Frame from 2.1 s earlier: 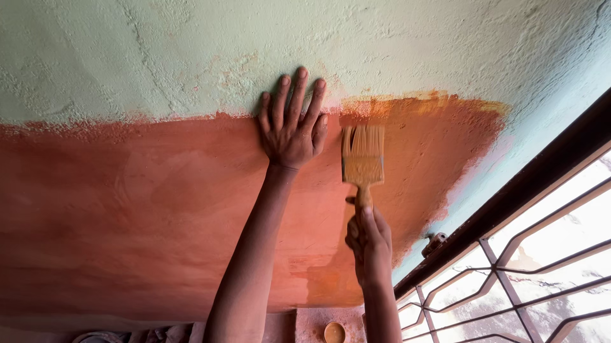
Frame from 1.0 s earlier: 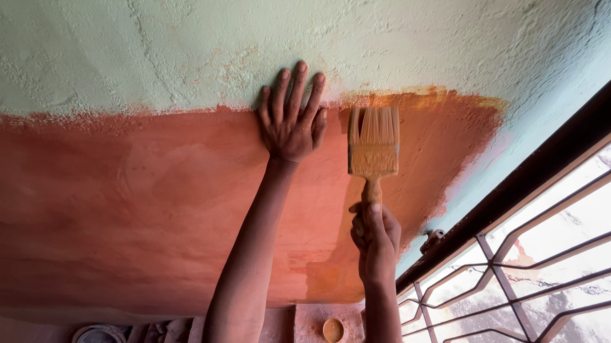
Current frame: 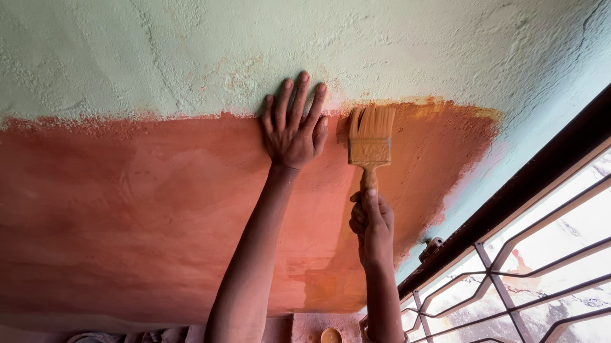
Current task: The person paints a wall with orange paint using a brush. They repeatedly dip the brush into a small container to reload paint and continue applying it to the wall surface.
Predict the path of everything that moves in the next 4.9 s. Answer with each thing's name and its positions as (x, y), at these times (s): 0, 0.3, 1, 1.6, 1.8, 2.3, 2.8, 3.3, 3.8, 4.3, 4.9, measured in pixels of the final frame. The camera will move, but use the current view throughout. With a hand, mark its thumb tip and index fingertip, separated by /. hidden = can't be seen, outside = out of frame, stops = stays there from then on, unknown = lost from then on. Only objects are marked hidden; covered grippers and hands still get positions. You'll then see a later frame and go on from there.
wide orange-stained paintbrush: (369, 158) (370, 162) (346, 200) (371, 157) (372, 172) (345, 225) (361, 165) (347, 199) (340, 212) (356, 175) (346, 212)
left hand: (324, 115)/(322, 83) (323, 115)/(321, 85) (323, 117)/(322, 88) (320, 123)/(320, 95) (320, 126)/(320, 99) (316, 138)/(315, 113) (316, 140)/(315, 115) stops
right hand: (374, 192)/(355, 203) (372, 203)/(351, 211) (351, 227)/(336, 234) (381, 191)/(361, 199) (382, 209)/(360, 215) (352, 247)/(340, 256) (369, 202)/(353, 206) (355, 226)/(342, 232) (345, 237)/(334, 244) (366, 211)/(350, 216) (353, 237)/(343, 244)

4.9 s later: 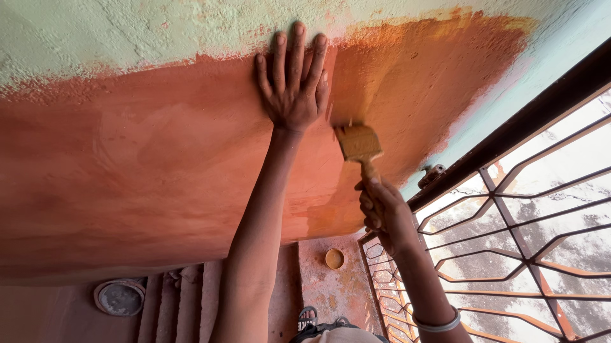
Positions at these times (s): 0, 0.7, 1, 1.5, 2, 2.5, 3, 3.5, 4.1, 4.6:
wide orange-stained paintbrush: (363, 153) (363, 180) (398, 105) (352, 187) (379, 124) (365, 155) (356, 185) (378, 139) (372, 152) (357, 196)
left hand: (323, 71)/(321, 39) (321, 76)/(318, 46) (321, 81)/(319, 49) (319, 82)/(317, 53) (321, 88)/(319, 59) (322, 86)/(319, 58) (322, 90)/(320, 62) stops
right hand: (373, 180)/(361, 189) (369, 198)/(358, 206) (411, 156)/(385, 160) (358, 204)/(348, 213) (388, 160)/(370, 164) (375, 183)/(364, 191) (361, 205)/(350, 212) (386, 180)/(370, 183) (382, 187)/(368, 192) (364, 210)/(355, 219)

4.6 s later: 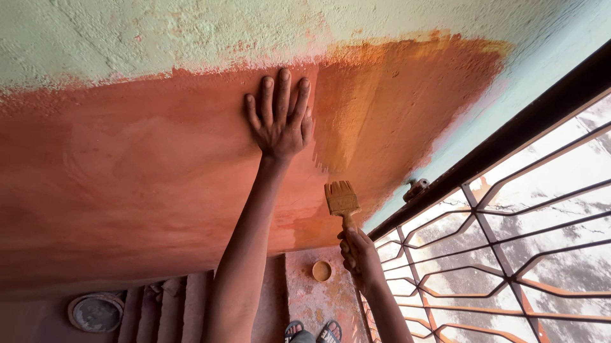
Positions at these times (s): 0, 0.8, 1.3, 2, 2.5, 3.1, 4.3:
wide orange-stained paintbrush: (344, 209) (356, 159) (357, 131) (343, 144) (355, 146) (373, 103) (354, 154)
right hand: (351, 223)/(341, 232) (364, 194)/(346, 196) (364, 180)/(343, 177) (351, 177)/(336, 184) (365, 184)/(346, 193) (378, 153)/(362, 170) (362, 190)/(355, 214)

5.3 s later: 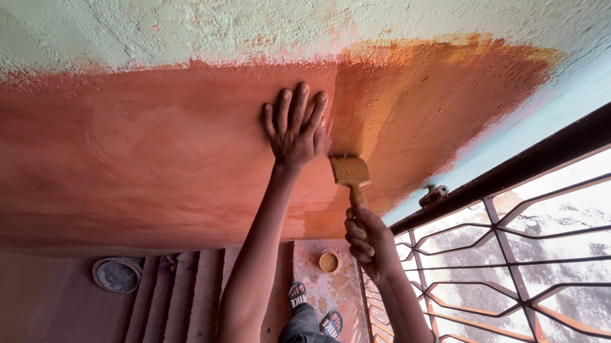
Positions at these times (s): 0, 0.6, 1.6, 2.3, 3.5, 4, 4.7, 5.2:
wide orange-stained paintbrush: (352, 179) (360, 162) (352, 175) (359, 157) (358, 202) (372, 181) (370, 160) (345, 196)
left hand: (321, 119)/(322, 94) (325, 167)/(323, 134) (321, 173)/(319, 139) (321, 174)/(319, 140) (324, 182)/(322, 148) (322, 184)/(323, 150) stops
right hand: (361, 205)/(350, 215) (367, 195)/(355, 208) (362, 206)/(350, 219) (372, 197)/(357, 210) (367, 225)/(357, 235) (381, 215)/(368, 226) (382, 202)/(369, 217) (357, 222)/(348, 236)

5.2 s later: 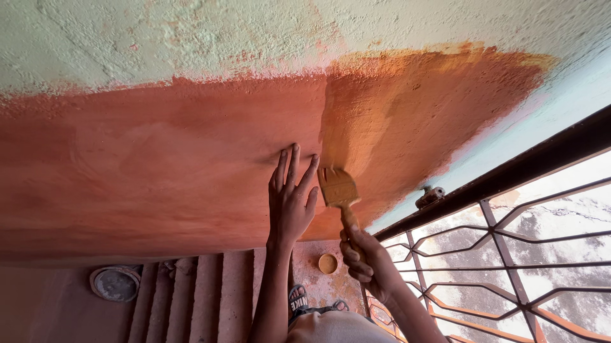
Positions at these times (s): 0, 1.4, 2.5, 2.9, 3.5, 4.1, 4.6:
wide orange-stained paintbrush: (342, 198) (361, 176) (349, 192) (354, 169) (363, 169) (348, 205) (369, 183)
left hand: (314, 187)/(315, 155) (318, 181)/(315, 144) (311, 185)/(312, 153) (312, 186)/(311, 153) (310, 183)/(310, 151) (315, 186)/(312, 152) (324, 194)/(319, 160)
right hand: (354, 225)/(346, 240) (369, 212)/(359, 225) (363, 221)/(353, 234) (368, 209)/(352, 220) (383, 214)/(365, 228) (357, 229)/(348, 241) (377, 217)/(365, 230)

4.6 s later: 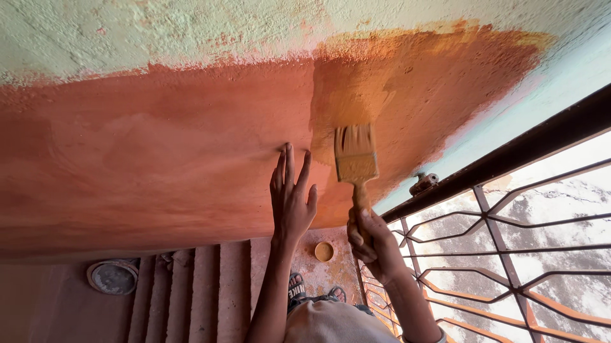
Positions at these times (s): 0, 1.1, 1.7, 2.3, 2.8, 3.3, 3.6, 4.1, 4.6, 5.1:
wide orange-stained paintbrush: (357, 174) (357, 188) (361, 198) (399, 137) (361, 187) (349, 185) (338, 181) (331, 181) (349, 162) (322, 209)
left hand: (314, 187)/(307, 152) (326, 196)/(320, 164) (324, 190)/(317, 157) (322, 189)/(315, 157) (321, 192)/(314, 159) (305, 191)/(300, 156) (297, 189)/(290, 157) (293, 186)/(292, 155) (288, 183)/(296, 157) (289, 181)/(296, 156)
right hand: (366, 208)/(354, 221) (369, 216)/(360, 227) (372, 227)/(360, 237) (411, 190)/(390, 199) (375, 218)/(363, 230) (360, 218)/(348, 228) (353, 211)/(344, 224) (343, 215)/(328, 225) (365, 216)/(344, 226) (330, 234)/(322, 242)

